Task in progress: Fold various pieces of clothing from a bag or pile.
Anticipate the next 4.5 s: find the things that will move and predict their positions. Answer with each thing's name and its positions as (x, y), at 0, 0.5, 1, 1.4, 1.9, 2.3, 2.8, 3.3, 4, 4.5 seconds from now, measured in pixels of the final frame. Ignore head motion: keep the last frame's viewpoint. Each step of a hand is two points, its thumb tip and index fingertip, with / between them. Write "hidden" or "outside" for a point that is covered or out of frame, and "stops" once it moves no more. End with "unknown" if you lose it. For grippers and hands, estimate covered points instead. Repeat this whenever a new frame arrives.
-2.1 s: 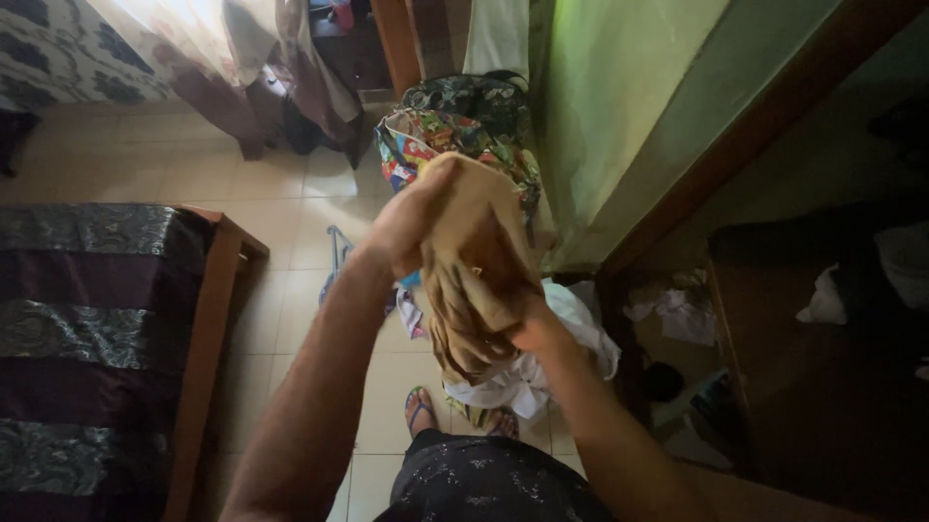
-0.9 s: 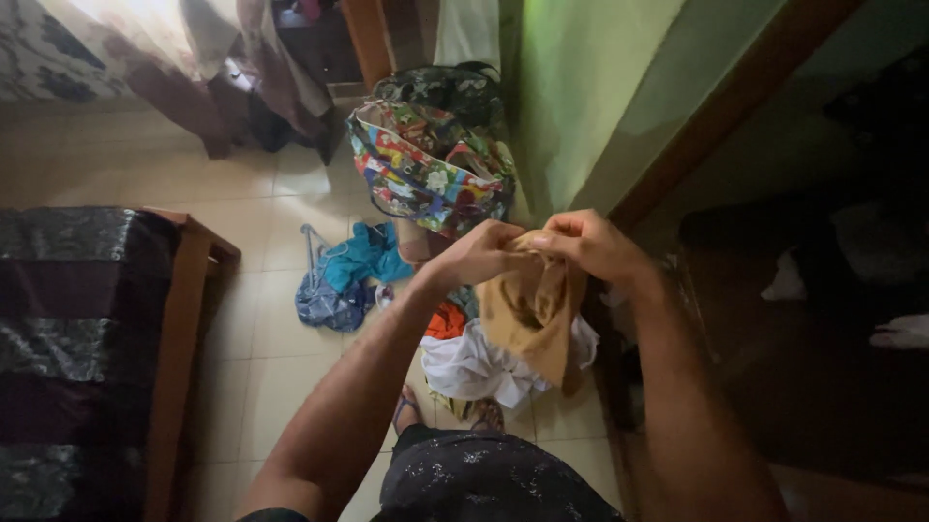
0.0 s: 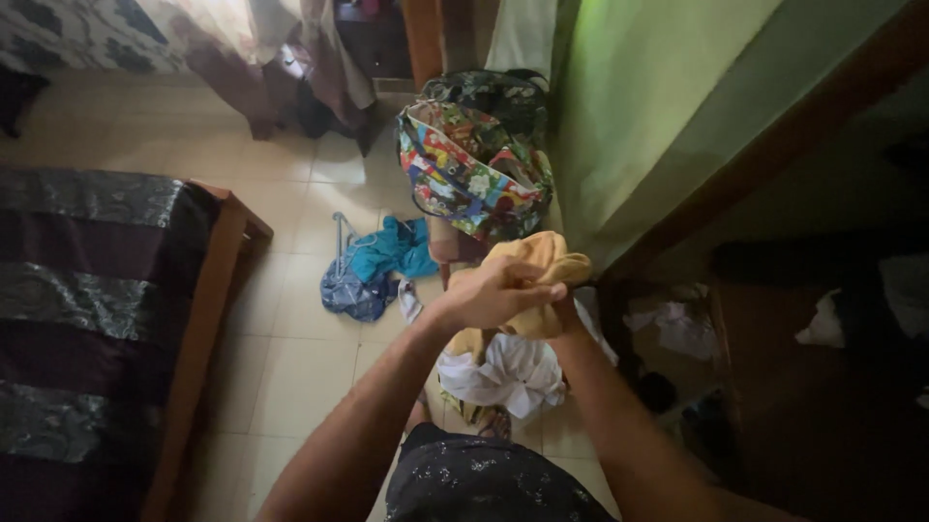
tan yellow small shirt: (531, 276) (485, 315) (477, 278) (450, 233) (316, 258) (331, 244) (319, 223) (341, 233) (348, 257) (336, 336)
left hand: (559, 292)/(542, 301) (471, 261)/(463, 290) (423, 344)/(423, 320) (409, 320)/(396, 324) (324, 192)/(358, 176) (321, 193)/(324, 211) (258, 167)/(290, 152) (264, 209)/(279, 212) (360, 245)/(363, 270) (364, 284)/(373, 293)
right hand: (504, 274)/(499, 262) (526, 280)/(506, 275) (555, 223)/(539, 224) (523, 136)/(503, 142) (442, 194)/(438, 202) (345, 240)/(351, 218) (364, 234)/(349, 227) (412, 163)/(410, 170) (323, 254)/(324, 256) (307, 282)/(307, 279)

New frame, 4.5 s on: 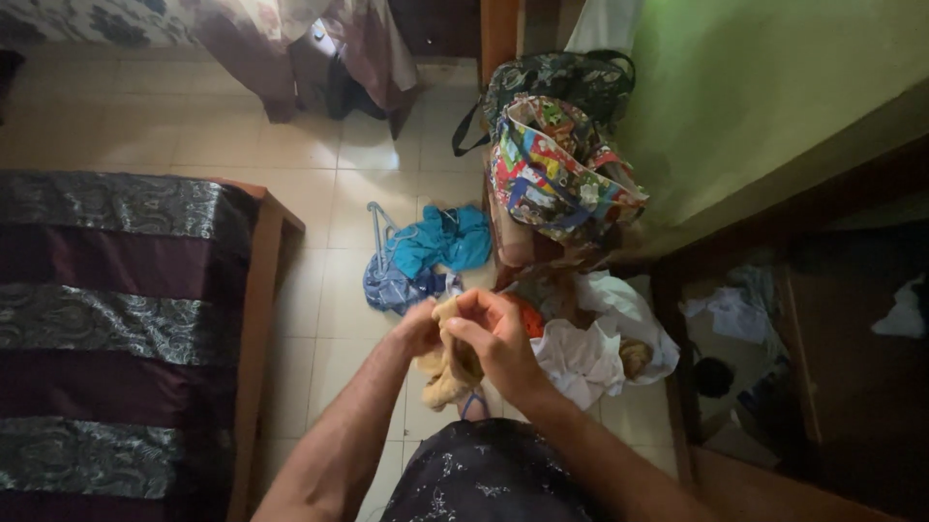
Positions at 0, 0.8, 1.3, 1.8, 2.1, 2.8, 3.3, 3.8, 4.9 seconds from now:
tan yellow small shirt: (450, 360) (406, 177) (424, 260) (431, 279) (428, 258) (445, 262) (454, 277) (475, 254) (503, 282)
left hand: (451, 292)/(462, 301) (391, 131)/(406, 155) (430, 181)/(432, 189) (400, 201)/(401, 211) (370, 188)/(363, 208) (374, 216)/(381, 227) (385, 251)/(387, 255) (374, 204)/(379, 213) (444, 285)/(448, 290)
right hand: (453, 320)/(451, 316) (482, 248)/(476, 245) (480, 227)/(472, 193) (518, 255)/(515, 249) (531, 230)/(541, 219) (570, 202)/(572, 198) (560, 213)/(556, 196) (548, 227)/(546, 228) (571, 228)/(567, 222)

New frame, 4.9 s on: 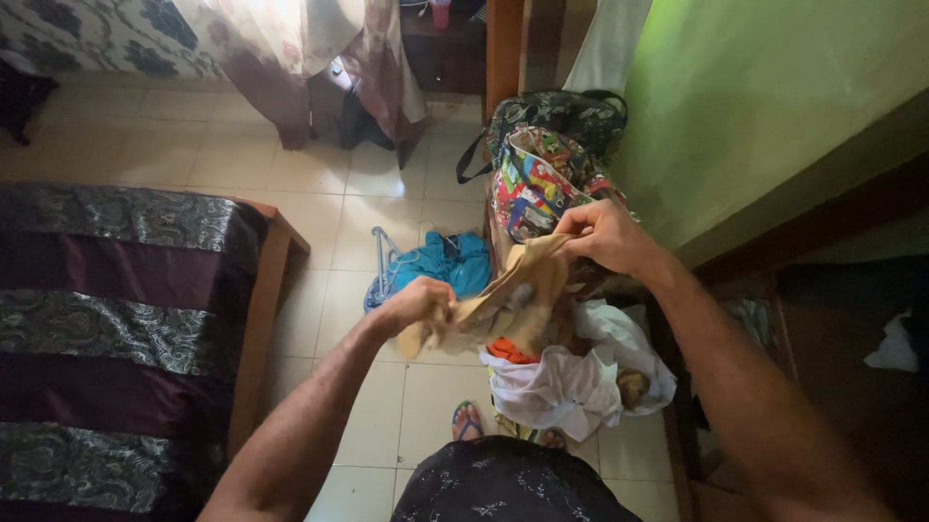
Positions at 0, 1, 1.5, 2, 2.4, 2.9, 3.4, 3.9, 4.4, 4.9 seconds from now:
tan yellow small shirt: (496, 300) (487, 296) (492, 328) (485, 271) (483, 290) (528, 312) (561, 280) (564, 292) (584, 330) (610, 330)
left hand: (441, 302)/(444, 308) (439, 269)/(441, 259) (488, 254)/(494, 270) (491, 248)/(492, 253) (503, 267)/(502, 260) (468, 317)/(470, 310) (500, 283)/(506, 295) (491, 277)/(502, 304) (511, 334)/(526, 315) (531, 318)/(535, 319)
right hand: (561, 250)/(557, 244) (581, 263)/(578, 262) (508, 269)/(509, 266) (504, 281)/(503, 248) (522, 267)/(515, 236) (554, 274)/(548, 252) (598, 260)/(600, 244) (626, 262)/(625, 249) (661, 302)/(647, 286) (716, 328)/(716, 317)

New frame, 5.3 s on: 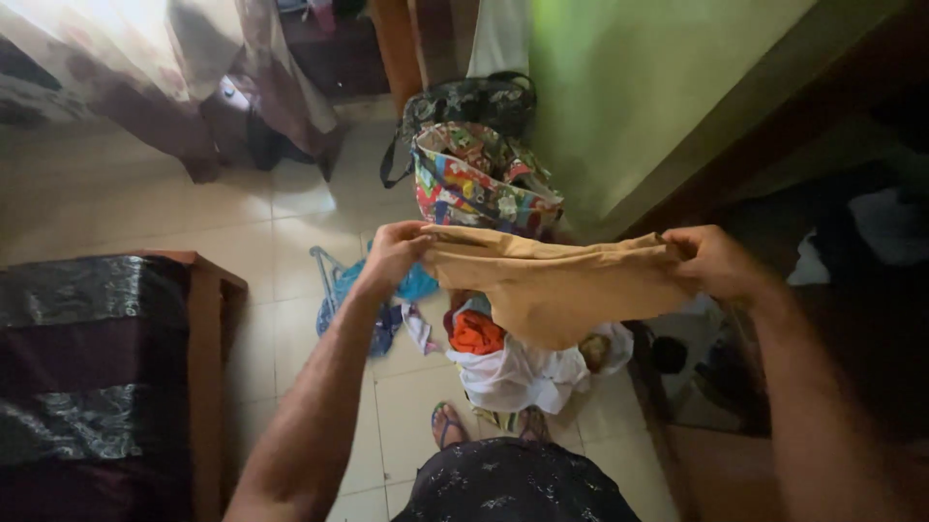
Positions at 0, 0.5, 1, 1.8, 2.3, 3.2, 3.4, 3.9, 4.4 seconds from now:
tan yellow small shirt: (559, 283) (578, 272) (589, 270) (637, 256) (567, 288) (526, 302) (506, 289) (451, 274) (399, 265)
left hand: (429, 236)/(434, 230) (444, 243)/(439, 236) (448, 252)/(510, 252) (586, 268)/(591, 227) (544, 277)/(533, 221) (432, 272)/(447, 270) (442, 275)/(461, 276) (377, 238)/(389, 242) (334, 242)/(262, 194)
right hand: (658, 273)/(658, 265) (671, 248)/(670, 241) (701, 221)/(676, 218) (746, 205)/(675, 201) (626, 266)/(591, 262) (600, 247)/(585, 243) (584, 233)/(568, 233) (538, 232)/(542, 214) (494, 251)/(483, 227)

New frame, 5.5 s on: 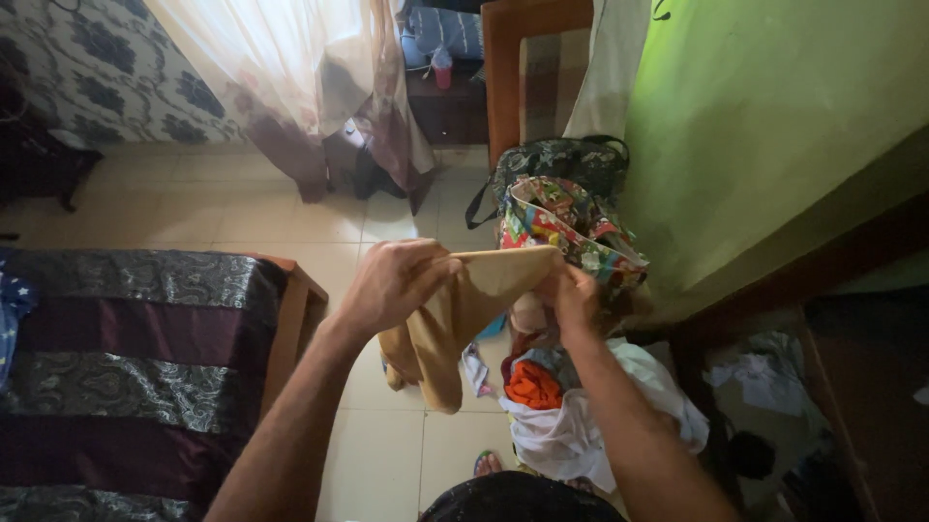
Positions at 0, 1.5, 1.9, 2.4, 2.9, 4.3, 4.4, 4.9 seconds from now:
tan yellow small shirt: (457, 312) (525, 343) (585, 350) (684, 368) (640, 340) (590, 361) (582, 358) (590, 344)
left hand: (455, 266)/(448, 263) (468, 315)/(462, 317) (518, 343)/(505, 339) (683, 318)/(674, 312) (627, 281)/(616, 277) (515, 319)/(544, 324) (508, 331)/(529, 337) (499, 322)/(489, 271)
right hand: (559, 261)/(546, 265) (606, 286)/(595, 265) (615, 317)/(610, 271) (689, 334)/(686, 300) (698, 351)/(685, 338) (660, 330)/(633, 327) (647, 328)/(630, 325) (665, 311)/(649, 296)

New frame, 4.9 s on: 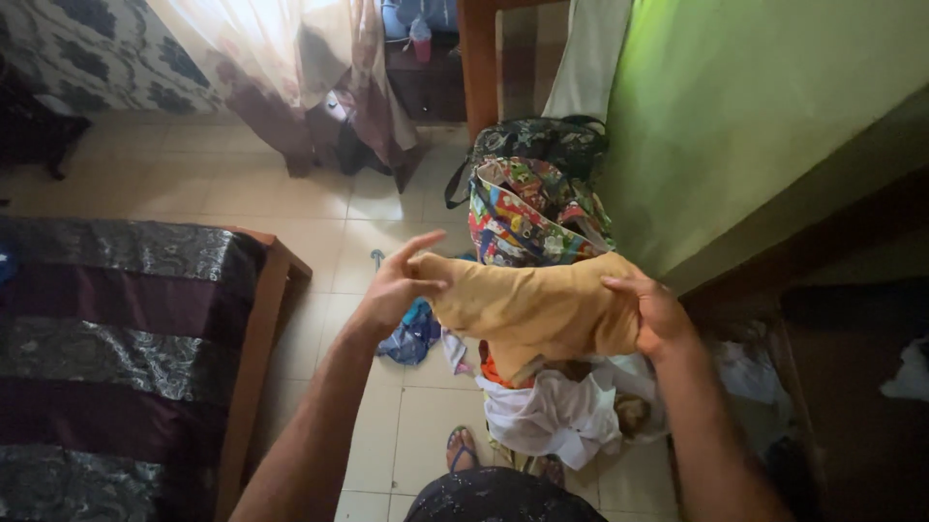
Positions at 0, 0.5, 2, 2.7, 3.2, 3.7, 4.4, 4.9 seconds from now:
tan yellow small shirt: (533, 309) (513, 302) (535, 315) (560, 318) (595, 346) (601, 345) (574, 327) (554, 326)
left hand: (442, 285)/(436, 234) (445, 232)/(451, 227) (500, 258)/(515, 242) (605, 395)/(626, 364) (590, 299)/(578, 299) (572, 291)/(563, 290) (525, 324)/(515, 308) (510, 277)/(527, 298)
right hand: (609, 279)/(597, 264) (582, 297)/(590, 285) (560, 302)/(537, 313) (588, 314)/(569, 321) (610, 338)/(589, 315) (606, 323)/(602, 320) (598, 308)/(589, 305) (575, 294)/(557, 287)

